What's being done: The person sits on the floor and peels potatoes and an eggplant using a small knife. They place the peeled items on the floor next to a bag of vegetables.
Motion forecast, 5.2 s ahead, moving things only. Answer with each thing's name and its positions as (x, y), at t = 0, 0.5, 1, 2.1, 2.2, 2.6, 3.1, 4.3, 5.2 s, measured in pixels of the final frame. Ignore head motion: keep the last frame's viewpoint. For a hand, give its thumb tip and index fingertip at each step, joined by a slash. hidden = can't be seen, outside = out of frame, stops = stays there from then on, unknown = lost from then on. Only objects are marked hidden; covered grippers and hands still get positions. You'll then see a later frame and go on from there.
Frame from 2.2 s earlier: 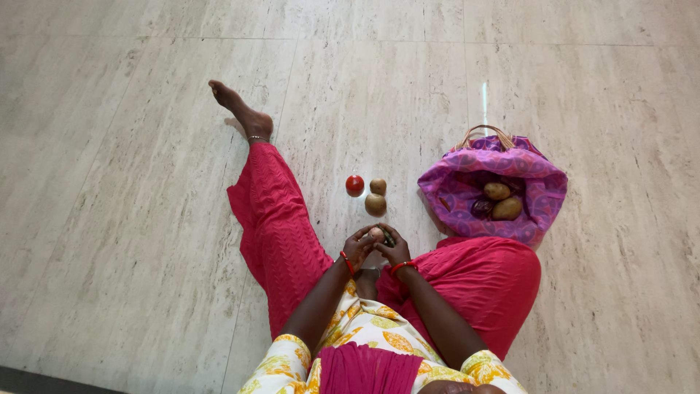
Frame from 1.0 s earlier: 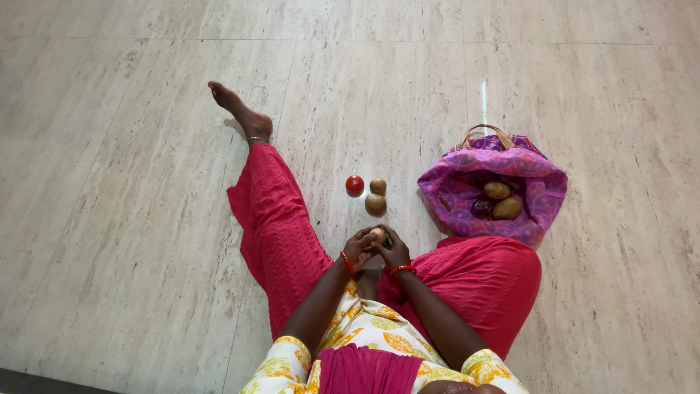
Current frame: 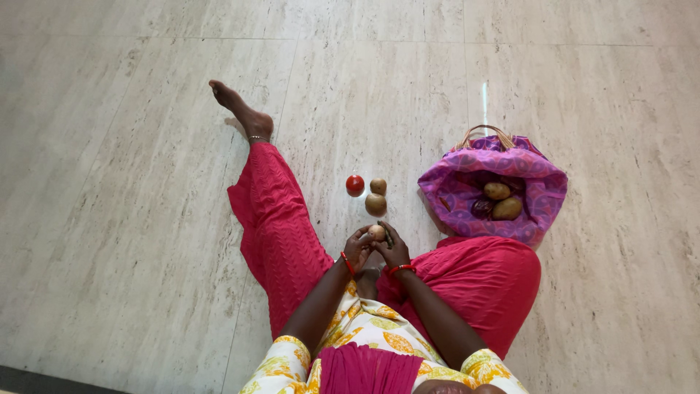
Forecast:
small round pale potato: (376, 232) (366, 230) (372, 236) (375, 233) (373, 233) (367, 235) hidden (354, 218) (351, 227)
small green checked cloth: (387, 235) hidden hidden (386, 240) (386, 240) (376, 240) (369, 241) (403, 240) (396, 253)
left hand: (373, 231)/(375, 223) (366, 224)/(366, 221) (375, 232)/(379, 229) (373, 230)/(374, 224) (375, 231)/(372, 222) (370, 223)/(362, 226) (360, 220)/(361, 228) (363, 224)/(351, 210) (360, 224)/(348, 215)
right hand: (372, 242)/(381, 219) (375, 245)/(373, 227) (374, 246)/(375, 226) (378, 235)/(379, 234) (379, 237)/(381, 232) (376, 245)/(373, 227) (375, 251)/(365, 234) (403, 244)/(398, 229) (399, 256)/(393, 247)

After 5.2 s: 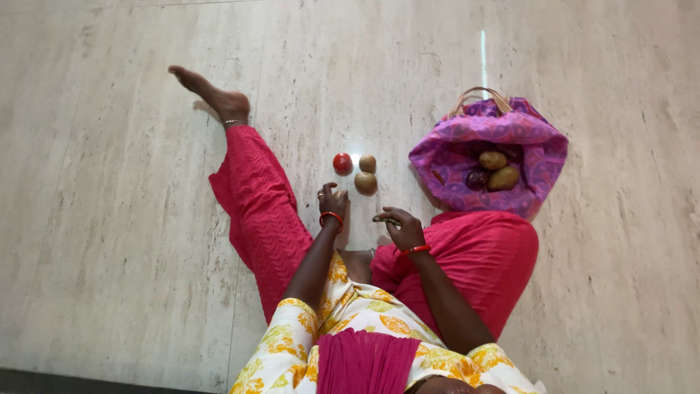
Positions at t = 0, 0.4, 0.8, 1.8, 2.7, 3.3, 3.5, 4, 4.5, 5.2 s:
small round pale potato: (338, 195) (345, 193) (342, 188) (335, 189) (331, 199) (324, 199) stops
oval brown potato: (492, 160) (492, 160) (488, 148) (453, 156) (375, 219) (353, 223) (358, 223) (366, 224) (357, 227) (343, 182)
small green checked cloth: (386, 219) (425, 181) hidden hidden (386, 221) (386, 212) (386, 208) (380, 205) (377, 216) (371, 168)
left hand: (348, 190)/(334, 182) (348, 197)/(331, 184) (346, 192)/(327, 181) (355, 187)/(335, 172) (355, 186)/(336, 173) (351, 200)/(365, 200) (358, 197)/(371, 200) (371, 202)/(372, 202) (367, 206)/(368, 200) (358, 184)/(353, 164)
right hand: (388, 221)/(382, 213) (430, 182)/(422, 177) (484, 143)/(498, 138) (437, 162)/(463, 140) (372, 227)/(383, 197) (394, 200)/(387, 193) (388, 198)/(388, 190) (385, 202)/(382, 191) (381, 199)/(378, 197) (379, 181)/(381, 163)

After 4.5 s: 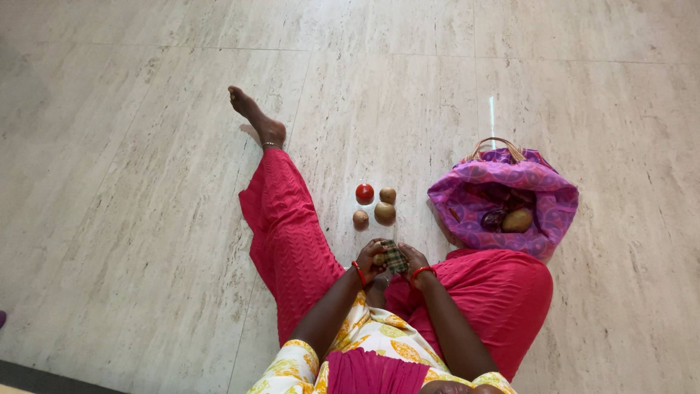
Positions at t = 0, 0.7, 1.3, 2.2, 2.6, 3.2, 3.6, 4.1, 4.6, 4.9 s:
oval brown potato: (378, 258) (372, 213) (377, 219) (387, 227) (374, 254) (381, 251) (382, 248) (384, 246) (385, 243) (390, 239)
small green checked cloth: (394, 257) (395, 208) (401, 221) (399, 227) (380, 245) (378, 254) (382, 254) (387, 253) (393, 252) (401, 238)
left hand: (385, 245)/(387, 240) (383, 219)/(379, 201) (393, 228)/(385, 208) (375, 213)/(389, 208) (370, 241)/(380, 235) (384, 248)/(393, 238) (383, 250)/(390, 238) (382, 245)/(389, 240) (369, 239)/(380, 228) (375, 235)/(387, 233)
right hand: (400, 241)/(396, 240) (401, 221)/(403, 205) (401, 230)/(407, 223) (402, 236)/(405, 219) (384, 249)/(376, 238) (390, 264)/(379, 246) (388, 255)/(381, 241) (380, 255)/(379, 236) (379, 254)/(389, 230) (387, 242)/(395, 224)

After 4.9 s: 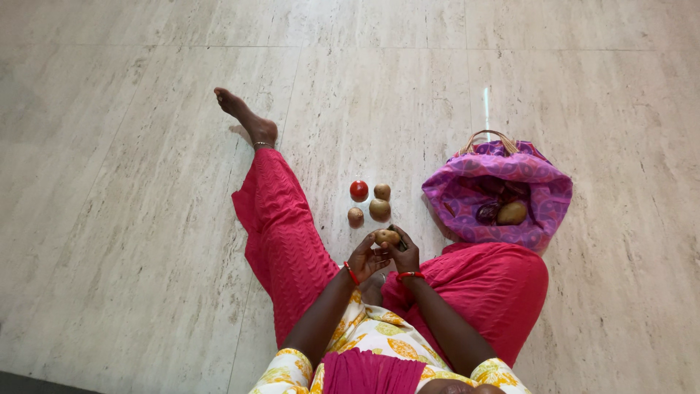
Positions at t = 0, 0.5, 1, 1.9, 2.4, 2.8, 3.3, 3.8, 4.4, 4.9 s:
right hand: (384, 240)/(392, 222) (393, 235)/(393, 225) (386, 246)/(381, 235) (376, 249)/(385, 227) (388, 238)/(387, 226) (377, 251)/(372, 236) (376, 252)/(379, 234) (392, 235)/(397, 221) (394, 236)/(395, 225) (391, 243)/(387, 230)

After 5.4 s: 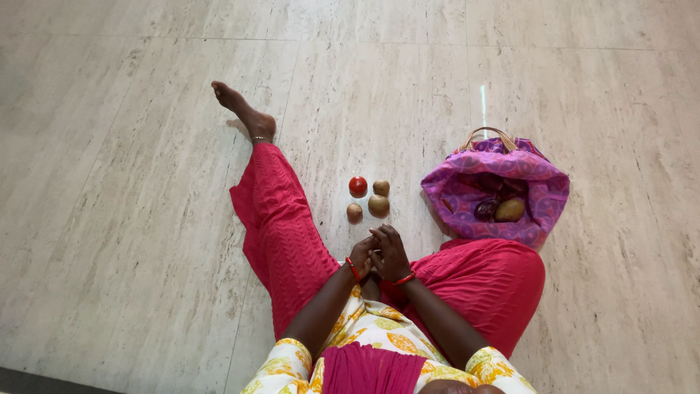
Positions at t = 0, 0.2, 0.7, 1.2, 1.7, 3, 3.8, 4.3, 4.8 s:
right hand: (371, 253)/(373, 229) (377, 249)/(375, 229) (374, 243)/(384, 222) (381, 242)/(385, 222) (377, 249)/(369, 229) (382, 242)/(376, 225) (376, 243)/(370, 235) (392, 229)/(383, 226) (379, 239)/(385, 218)

